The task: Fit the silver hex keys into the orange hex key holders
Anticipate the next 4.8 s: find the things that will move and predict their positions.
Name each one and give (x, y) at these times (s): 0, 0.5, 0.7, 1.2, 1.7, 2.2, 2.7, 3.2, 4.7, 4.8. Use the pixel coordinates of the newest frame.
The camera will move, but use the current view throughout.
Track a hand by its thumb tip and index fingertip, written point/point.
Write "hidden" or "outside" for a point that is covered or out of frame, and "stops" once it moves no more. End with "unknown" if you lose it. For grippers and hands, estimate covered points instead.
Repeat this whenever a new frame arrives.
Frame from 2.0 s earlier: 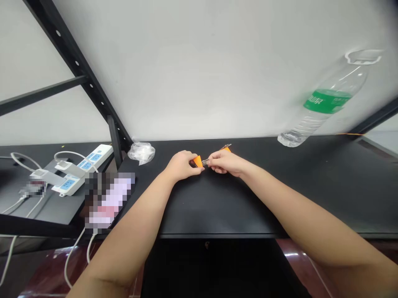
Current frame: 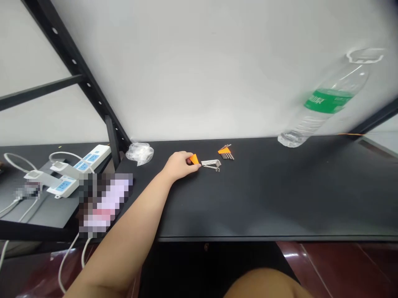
orange hex key holder: (194, 159) (195, 160) (193, 158) (194, 160) (195, 159) (194, 160) (195, 160) (195, 160) (201, 162) (201, 164)
left hand: (199, 167)/(193, 166) (200, 167)/(194, 166) (200, 166)/(194, 164) (199, 167)/(195, 166) (199, 168)/(195, 166) (199, 168)/(194, 167) (200, 167)/(195, 166) (199, 167)/(196, 165) (206, 172)/(204, 167) (207, 174)/(206, 169)

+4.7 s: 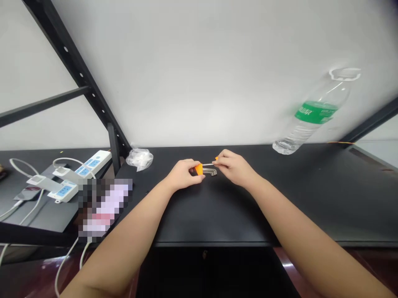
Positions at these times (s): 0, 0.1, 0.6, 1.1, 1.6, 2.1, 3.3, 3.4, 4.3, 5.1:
silver hex key: (208, 165) (208, 165) (207, 170) (198, 156) hidden hidden hidden hidden hidden hidden
silver hex key: hidden hidden hidden (212, 171) (207, 164) (205, 168) hidden hidden hidden hidden
silver hex key: hidden hidden hidden hidden hidden hidden (211, 174) (212, 176) (207, 165) (208, 168)
left hand: (204, 179)/(202, 174) (205, 181)/(204, 176) (203, 176)/(203, 167) (200, 171)/(198, 159) (201, 174)/(202, 162) (202, 179)/(203, 172) (200, 175)/(201, 160) (200, 175)/(202, 161) (202, 175)/(203, 160) (206, 180)/(208, 163)
right hand: (218, 166)/(212, 168) (216, 167)/(211, 169) (215, 170)/(211, 167) (222, 174)/(221, 174) (217, 164)/(211, 165) (216, 167)/(208, 169) (220, 179)/(219, 178) (220, 178)/(218, 179) (216, 167)/(211, 168) (211, 172)/(209, 169)

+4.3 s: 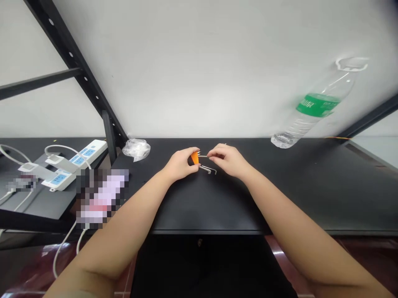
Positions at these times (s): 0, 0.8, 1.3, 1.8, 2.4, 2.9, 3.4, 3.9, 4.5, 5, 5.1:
silver hex key: hidden hidden (212, 164) (204, 159) (204, 160) (204, 161) (204, 159) hidden hidden hidden hidden
right hand: (213, 158)/(208, 159) (208, 163)/(206, 159) (221, 170)/(221, 170) (214, 161)/(210, 164) (214, 162)/(208, 165) (208, 164)/(205, 163) (207, 163)/(203, 159) (210, 163)/(207, 160) (216, 168)/(213, 171) (219, 173)/(218, 173) (218, 172)/(218, 172)

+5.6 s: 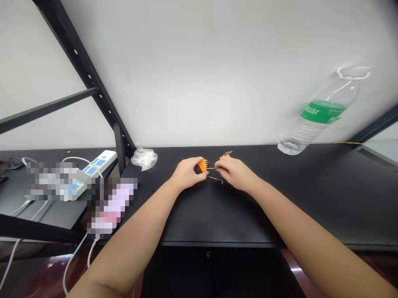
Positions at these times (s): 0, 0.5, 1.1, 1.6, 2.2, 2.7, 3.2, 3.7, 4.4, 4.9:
silver hex key: hidden hidden (215, 176) (215, 172) (212, 169) (211, 168) (211, 170) (211, 168) (213, 168) (214, 166)
right hand: (220, 168)/(217, 172) (221, 168)/(216, 172) (220, 175)/(219, 175) (224, 178)/(224, 178) (220, 169)/(217, 172) (221, 169)/(215, 172) (220, 171)/(213, 173) (222, 168)/(215, 171) (217, 169)/(211, 166) (210, 177)/(205, 152)

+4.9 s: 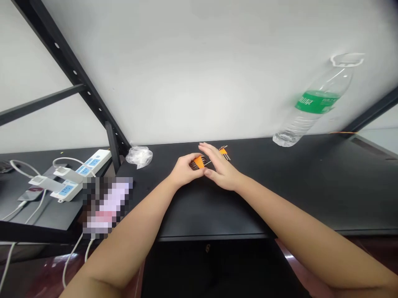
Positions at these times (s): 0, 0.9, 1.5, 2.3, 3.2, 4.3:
orange hex key holder: (199, 162) (191, 159) (194, 162) (194, 167) (204, 168) (203, 168)
left hand: (205, 171)/(205, 159) (195, 166)/(197, 154) (196, 170)/(198, 156) (199, 175)/(199, 160) (206, 177)/(210, 164) (206, 176)/(209, 164)
right hand: (203, 174)/(198, 149) (196, 189)/(194, 155) (216, 174)/(215, 175) (220, 179)/(220, 179) (220, 176)/(215, 179) (225, 172)/(218, 176)

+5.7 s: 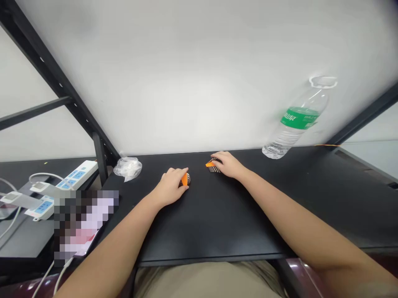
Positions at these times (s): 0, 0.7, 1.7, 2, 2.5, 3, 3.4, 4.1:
orange hex key holder: (185, 179) (181, 170) stops
orange hex key holder: (211, 164) (196, 186) (198, 181) stops
left hand: (187, 185)/(190, 170) (201, 195)/(194, 188) (165, 200)/(162, 193) (141, 202)/(131, 202) (201, 188)/(197, 182) (201, 186)/(196, 183) stops
right hand: (214, 161)/(210, 157) (198, 183)/(201, 185) (202, 176)/(204, 179) (201, 177)/(203, 179) (199, 179)/(198, 179) (199, 178)/(202, 180) (197, 179)/(200, 180) (205, 177)/(205, 177)

